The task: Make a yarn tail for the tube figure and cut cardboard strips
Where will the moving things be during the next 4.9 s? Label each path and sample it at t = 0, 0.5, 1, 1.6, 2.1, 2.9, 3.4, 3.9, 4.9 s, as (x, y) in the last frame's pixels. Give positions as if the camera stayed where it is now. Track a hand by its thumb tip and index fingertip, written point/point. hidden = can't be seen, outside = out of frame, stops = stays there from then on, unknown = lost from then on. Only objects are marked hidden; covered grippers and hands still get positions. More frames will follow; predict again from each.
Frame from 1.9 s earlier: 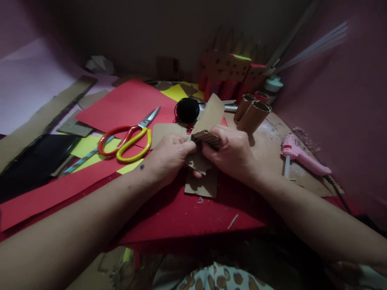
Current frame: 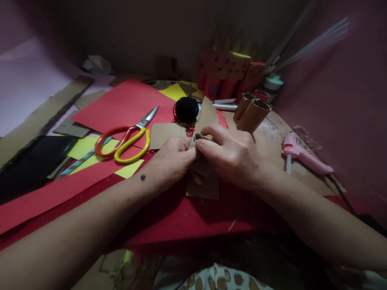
brown corrugated cardboard strip: (204, 129) (203, 128) (207, 127) (205, 126) (204, 126) (209, 126) (201, 120) (204, 123) (198, 119)
left hand: (211, 156)/(211, 167) (204, 158)/(212, 164) (206, 153)/(209, 161) (204, 156)/(212, 167) (203, 154)/(208, 165) (206, 149)/(209, 157) (206, 138)/(208, 153) (206, 133)/(211, 152) (201, 143)/(210, 128)
right hand: (204, 146)/(199, 149) (206, 140)/(204, 147) (211, 141)/(210, 148) (204, 144)/(200, 144) (203, 139)/(201, 143) (206, 137)/(205, 138) (208, 139)/(202, 137) (212, 136)/(211, 136) (200, 142)/(192, 127)

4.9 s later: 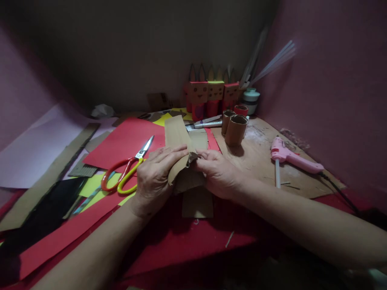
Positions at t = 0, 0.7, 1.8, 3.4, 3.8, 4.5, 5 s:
brown corrugated cardboard strip: (180, 147) (179, 149) (179, 146) (188, 150) (205, 141) (150, 154) (184, 130)
left hand: (186, 167)/(192, 153) (184, 167)/(196, 157) (184, 157)/(189, 152) (184, 178)/(199, 161) (163, 146)/(168, 135) (130, 139)/(132, 131) (165, 137)/(167, 137)
right hand: (184, 166)/(175, 156) (188, 175)/(177, 162) (187, 173)/(182, 160) unknown

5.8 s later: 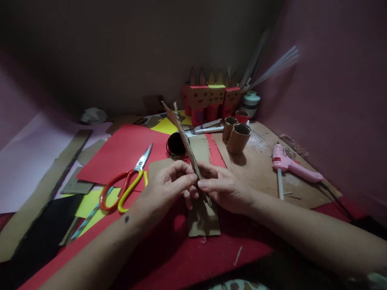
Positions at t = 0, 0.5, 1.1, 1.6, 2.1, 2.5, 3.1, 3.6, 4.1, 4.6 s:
brown corrugated cardboard strip: (190, 157) (199, 149) (212, 139) (213, 139) (211, 140) (215, 131) (201, 141) (202, 144) (212, 146) (206, 149)
left hand: (198, 177)/(194, 180) (207, 193)/(208, 190) (215, 169)/(214, 167) (215, 168)/(213, 167) (212, 169)/(210, 169) (208, 173)/(206, 184) (198, 181)/(203, 188) (200, 181)/(203, 190) (195, 181)/(200, 188) (197, 182)/(203, 190)
right hand: (200, 188)/(187, 166) (204, 167)/(199, 147) (214, 146)/(211, 146) (215, 145)/(213, 149) (211, 148)/(208, 142) (208, 154)/(213, 131) (200, 169)/(209, 175) (208, 183)/(214, 189) (212, 181)/(214, 186) (206, 181)/(216, 188)

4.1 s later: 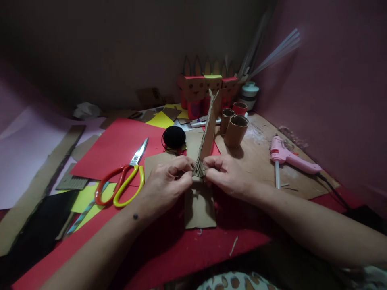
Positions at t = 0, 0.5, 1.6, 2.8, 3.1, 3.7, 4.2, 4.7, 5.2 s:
brown corrugated cardboard strip: (207, 139) (201, 142) (200, 145) (202, 145) (202, 146) (203, 142) (211, 143) (210, 142) (208, 142)
left hand: (190, 174)/(194, 181) (192, 175)/(198, 183) (195, 174)/(198, 185) (198, 183)/(201, 193) (199, 177)/(203, 186) (196, 173)/(198, 181) (197, 171)/(200, 180) (197, 175)/(201, 178) (199, 180)/(203, 184)
right hand: (207, 174)/(209, 179) (202, 174)/(212, 181) (202, 176)/(203, 184) (205, 178)/(214, 188) (207, 177)/(207, 188) (207, 173)/(208, 181) (207, 172)/(210, 180) stops

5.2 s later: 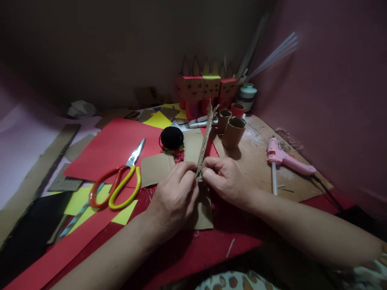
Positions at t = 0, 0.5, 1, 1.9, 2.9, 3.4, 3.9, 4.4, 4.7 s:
brown corrugated cardboard strip: (206, 143) (207, 144) (208, 143) (206, 134) (198, 136) (193, 141) (196, 142) (199, 145) (198, 145)
left hand: (197, 182)/(200, 186) (196, 177)/(201, 184) (195, 175)/(199, 185) (194, 174)/(200, 174) (190, 168)/(197, 173) (190, 166)/(194, 176) (191, 171)/(194, 173) (187, 172)/(192, 178) (189, 171)/(192, 179)
right hand: (204, 172)/(208, 181) (204, 171)/(207, 180) (205, 170)/(209, 178) (201, 168)/(209, 175) (196, 170)/(202, 174) (197, 170)/(197, 175) (199, 171)/(201, 178) (198, 172)/(202, 178) (196, 175)/(204, 179)

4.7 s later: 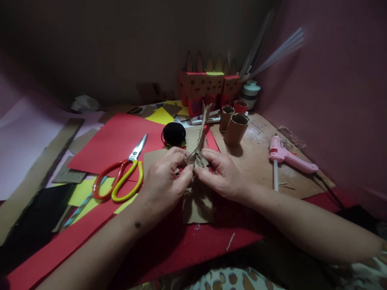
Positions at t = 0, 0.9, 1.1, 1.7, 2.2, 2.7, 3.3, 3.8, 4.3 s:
left hand: (191, 165)/(195, 173) (189, 167)/(192, 174) (189, 168)/(193, 174) (197, 166)/(199, 158) (196, 164)/(199, 159) (195, 169)/(201, 166) (193, 167)/(199, 170) (188, 160)/(192, 169) (191, 162)/(194, 167)
right hand: (198, 169)/(207, 173) (198, 171)/(204, 171) (201, 170)/(208, 171) (204, 162)/(200, 158) (204, 159)/(199, 152) (202, 161)/(199, 158) (201, 165)/(199, 166) (198, 165)/(200, 166) (197, 163)/(199, 167)

